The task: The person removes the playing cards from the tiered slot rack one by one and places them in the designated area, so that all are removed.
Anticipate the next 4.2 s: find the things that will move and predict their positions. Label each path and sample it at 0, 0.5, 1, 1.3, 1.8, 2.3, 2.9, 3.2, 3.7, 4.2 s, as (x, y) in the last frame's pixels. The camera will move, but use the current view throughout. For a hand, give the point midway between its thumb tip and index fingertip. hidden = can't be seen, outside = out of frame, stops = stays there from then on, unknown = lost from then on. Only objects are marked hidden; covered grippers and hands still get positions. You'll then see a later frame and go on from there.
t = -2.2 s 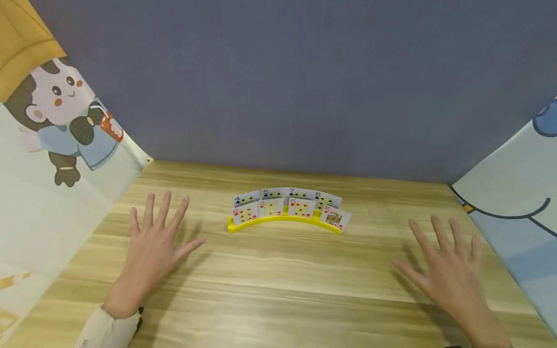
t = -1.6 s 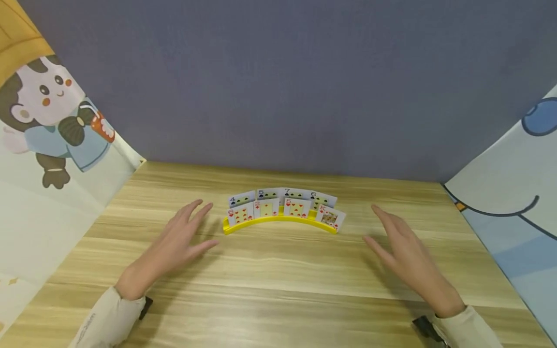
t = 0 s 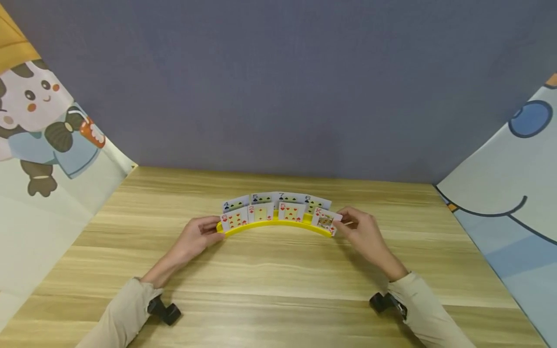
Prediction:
king of diamonds playing card: (326, 221) (328, 221) (337, 222) (344, 220) (352, 210) (346, 200) (341, 192) (336, 198) stops
right hand: (338, 222) (340, 220) (349, 221) (355, 220) (366, 211) (358, 200) (350, 188) (345, 198) (341, 203) (342, 204)

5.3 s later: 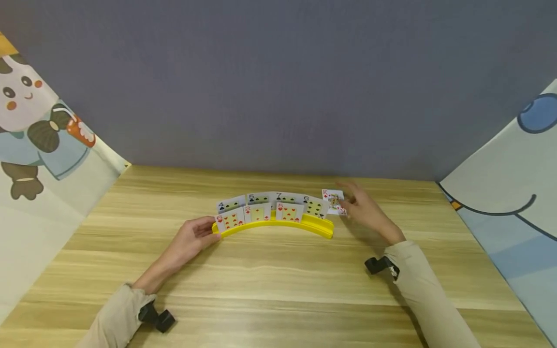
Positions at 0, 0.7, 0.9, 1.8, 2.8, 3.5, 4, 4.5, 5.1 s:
five of hearts playing card: (290, 213) (290, 213) (290, 213) (290, 213) (289, 214) (287, 213) (291, 214) (301, 201) (323, 186)
right hand: (340, 192) (339, 184) (336, 184) (308, 205) (300, 217) (298, 220) (296, 220) (310, 206) (333, 188)

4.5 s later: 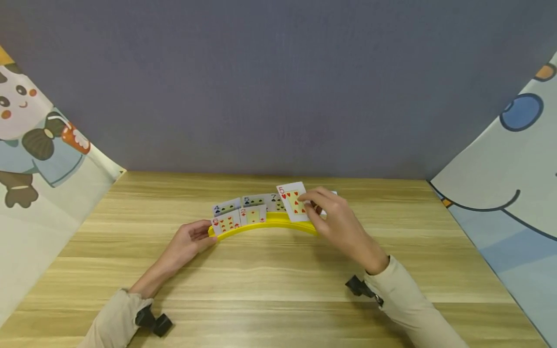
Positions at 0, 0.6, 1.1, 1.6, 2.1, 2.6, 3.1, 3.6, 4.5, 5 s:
five of hearts playing card: (295, 202) (316, 186) (338, 178) (356, 174) (360, 182) (356, 199) (355, 203) stops
right hand: (304, 206) (326, 188) (349, 178) (369, 173) (372, 179) (367, 195) (363, 204) (363, 204) (361, 203) (362, 189)

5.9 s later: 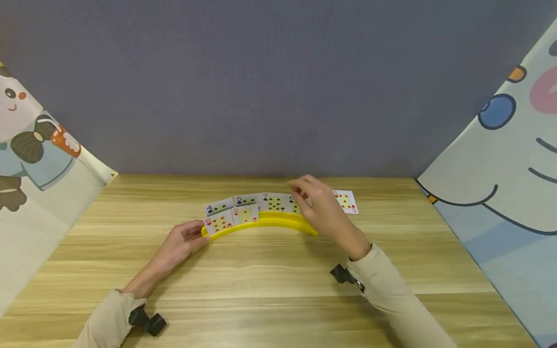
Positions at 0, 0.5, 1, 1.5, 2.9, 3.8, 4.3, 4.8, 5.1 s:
two of diamonds playing card: (246, 215) (246, 215) (246, 215) (246, 215) (250, 213) (280, 200) (313, 188) (347, 174) (360, 171)
right hand: (292, 192) (258, 211) (254, 218) (257, 220) (257, 219) (289, 205) (324, 188) (355, 174) (371, 170)

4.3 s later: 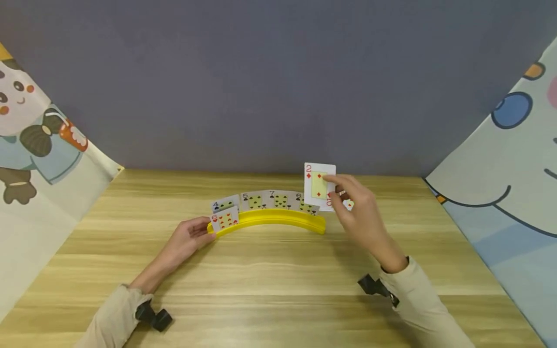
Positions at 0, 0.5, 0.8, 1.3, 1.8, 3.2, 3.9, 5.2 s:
two of diamonds playing card: (319, 187) (355, 172) (368, 170) (382, 177) (384, 184) (377, 201) stops
right hand: (332, 187) (364, 172) (380, 168) (395, 171) (396, 179) (381, 203) (383, 201) (335, 181)

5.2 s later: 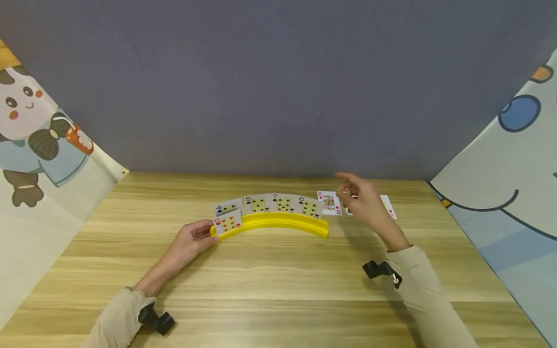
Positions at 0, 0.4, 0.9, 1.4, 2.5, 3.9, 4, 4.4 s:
six of hearts playing card: (228, 223) (228, 223) (228, 223) (228, 223) (228, 229) (231, 229) (232, 228) (243, 222)
right hand: (339, 184) (309, 193) (262, 207) (238, 214) (235, 227) (237, 226) (238, 221) (250, 224)

